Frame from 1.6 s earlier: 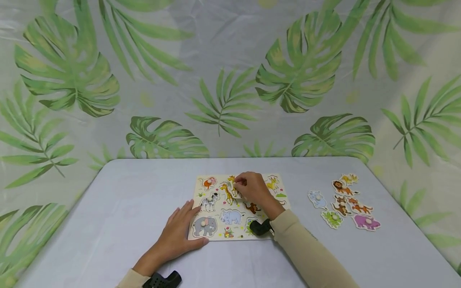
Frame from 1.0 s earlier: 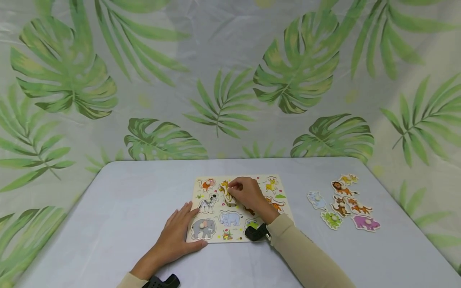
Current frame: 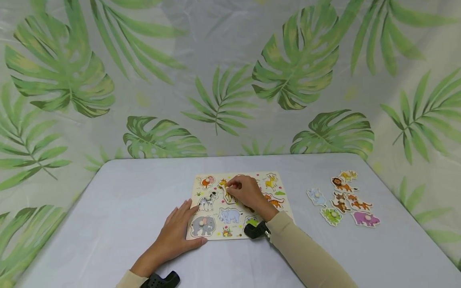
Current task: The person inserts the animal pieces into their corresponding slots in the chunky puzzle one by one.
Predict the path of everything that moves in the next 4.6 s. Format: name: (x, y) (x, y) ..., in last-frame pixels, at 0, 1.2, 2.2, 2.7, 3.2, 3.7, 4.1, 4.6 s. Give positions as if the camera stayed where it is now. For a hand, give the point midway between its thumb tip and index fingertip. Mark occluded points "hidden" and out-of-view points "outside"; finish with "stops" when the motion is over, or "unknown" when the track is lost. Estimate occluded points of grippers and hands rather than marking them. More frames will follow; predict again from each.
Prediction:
right hand: (230, 188) (229, 189) (229, 189) (229, 189) (229, 187) (232, 185) (243, 183) (261, 185)

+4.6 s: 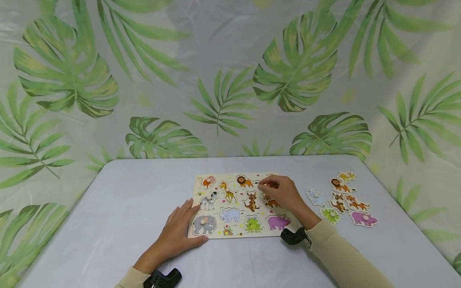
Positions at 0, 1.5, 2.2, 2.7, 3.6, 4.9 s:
right hand: (261, 185) (297, 189) (302, 188) (307, 187) (317, 191) (317, 195)

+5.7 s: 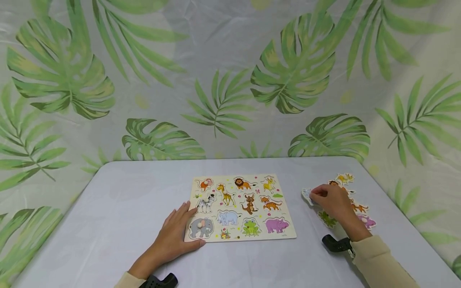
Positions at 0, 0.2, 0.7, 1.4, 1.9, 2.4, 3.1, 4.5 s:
light blue rhino puzzle piece: (310, 197) (310, 197) (308, 196) (303, 194) (301, 194) (296, 194) (280, 193) (249, 194)
right hand: (313, 194) (312, 193) (310, 193) (306, 193) (303, 192) (299, 193) (283, 191) (252, 192)

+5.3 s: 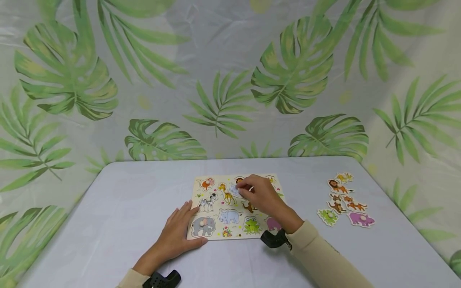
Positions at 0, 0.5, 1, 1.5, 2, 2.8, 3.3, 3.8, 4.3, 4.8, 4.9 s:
light blue rhino puzzle piece: (237, 191) (231, 198) (227, 208) (227, 211) (226, 214) (227, 215) stops
right hand: (240, 189) (235, 197) (231, 206) (231, 211) (230, 213) (230, 214) (229, 215) (229, 214) (231, 212) (239, 197) (242, 193)

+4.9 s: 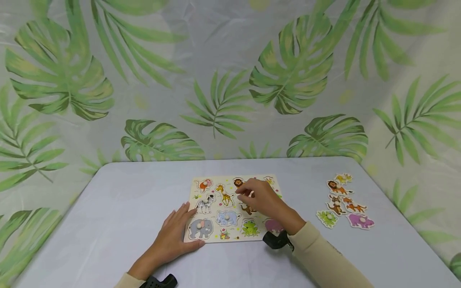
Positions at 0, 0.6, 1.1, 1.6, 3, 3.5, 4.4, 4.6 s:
right hand: (240, 195) (261, 174) (279, 164) (296, 162) (321, 165) (329, 164) (335, 173) (338, 176)

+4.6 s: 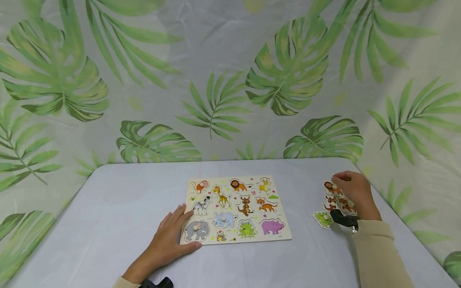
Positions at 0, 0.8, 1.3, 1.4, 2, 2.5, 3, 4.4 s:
orange lion puzzle piece: (333, 188) (333, 188) (333, 188) (333, 187) (333, 187) (333, 185) (325, 181) (299, 181)
right hand: (333, 177) (335, 186) (335, 187) (335, 188) (336, 188) (334, 184) (326, 180) (299, 179)

